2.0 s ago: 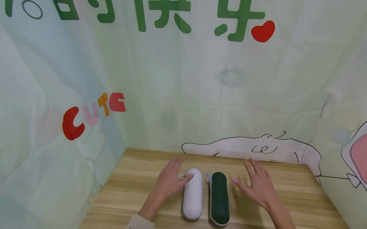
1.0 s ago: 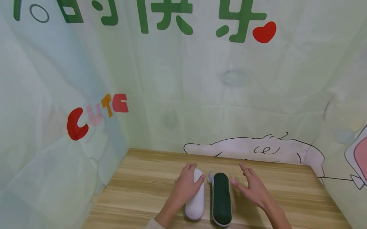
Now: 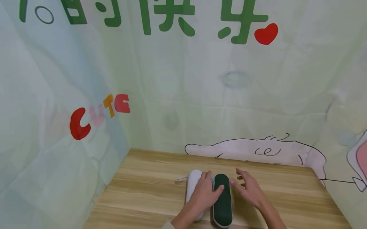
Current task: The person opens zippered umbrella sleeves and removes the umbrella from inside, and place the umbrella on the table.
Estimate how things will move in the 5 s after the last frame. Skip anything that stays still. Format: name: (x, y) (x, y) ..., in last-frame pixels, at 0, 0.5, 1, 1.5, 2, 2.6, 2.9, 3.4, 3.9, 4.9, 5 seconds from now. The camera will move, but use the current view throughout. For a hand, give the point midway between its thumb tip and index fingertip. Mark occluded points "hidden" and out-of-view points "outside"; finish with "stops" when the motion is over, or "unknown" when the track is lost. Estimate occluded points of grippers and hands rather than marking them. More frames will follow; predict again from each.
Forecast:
dark green zippered umbrella case: (222, 200) (222, 201) (223, 200) (223, 200) (223, 200) (225, 196) (226, 191) (229, 188) (229, 185) (231, 182) (231, 182)
left hand: (210, 177) (214, 183) (216, 188) (215, 190) (215, 189) (216, 183) (216, 177) (220, 176) (221, 174) (225, 176) (226, 176)
right hand: (225, 172) (223, 174) (221, 176) (219, 179) (218, 179) (222, 174) (225, 170) (228, 169) (230, 169) (234, 168) (233, 169)

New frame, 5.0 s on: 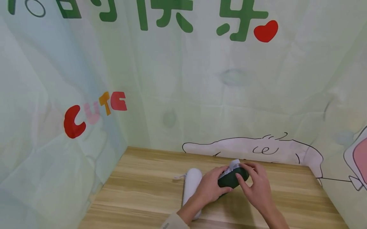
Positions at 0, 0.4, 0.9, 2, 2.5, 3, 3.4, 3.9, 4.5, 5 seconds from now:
dark green zippered umbrella case: (229, 181) (229, 185) (231, 191) (229, 193) (228, 194) (228, 195) stops
left hand: (223, 175) (224, 180) (227, 187) (228, 190) (228, 190) (228, 191) (229, 193) stops
right hand: (231, 168) (231, 174) (233, 181) (240, 182) (238, 182) (239, 183) (242, 186) (244, 188) (246, 189) (247, 189)

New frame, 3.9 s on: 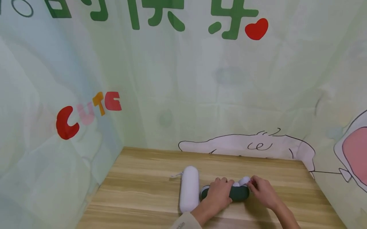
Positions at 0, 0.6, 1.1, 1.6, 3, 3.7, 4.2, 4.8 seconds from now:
dark green zippered umbrella case: (225, 193) (225, 193) (225, 193) (225, 193) (225, 193) (225, 191) (226, 190) (230, 182)
left hand: (225, 190) (226, 190) (226, 190) (226, 190) (226, 190) (225, 187) (222, 184) (223, 178)
right hand: (240, 183) (242, 185) (242, 185) (244, 186) (244, 191) (243, 188) (240, 185) (241, 172)

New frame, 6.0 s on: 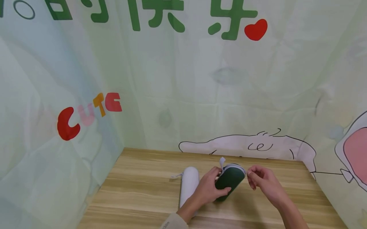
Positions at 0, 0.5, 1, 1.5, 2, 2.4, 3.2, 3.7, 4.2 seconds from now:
dark green zippered umbrella case: (229, 181) (228, 182) (225, 181) (224, 181) (226, 181) (226, 181) (223, 190) stops
right hand: (239, 172) (238, 173) (233, 171) (232, 173) (233, 171) (233, 168) (230, 175) (228, 178) (229, 178)

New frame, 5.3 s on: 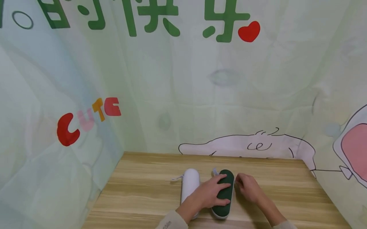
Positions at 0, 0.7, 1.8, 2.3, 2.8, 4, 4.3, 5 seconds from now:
right hand: (229, 181) (229, 184) (229, 187) (229, 187) (228, 189) (227, 193) stops

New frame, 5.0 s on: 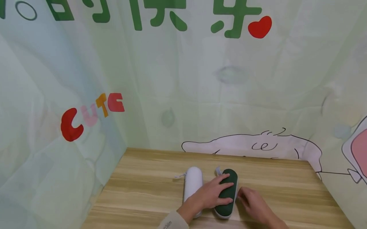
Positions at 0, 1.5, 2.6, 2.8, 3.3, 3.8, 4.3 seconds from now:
right hand: (230, 195) (229, 198) (236, 188) (236, 188) (237, 191) stops

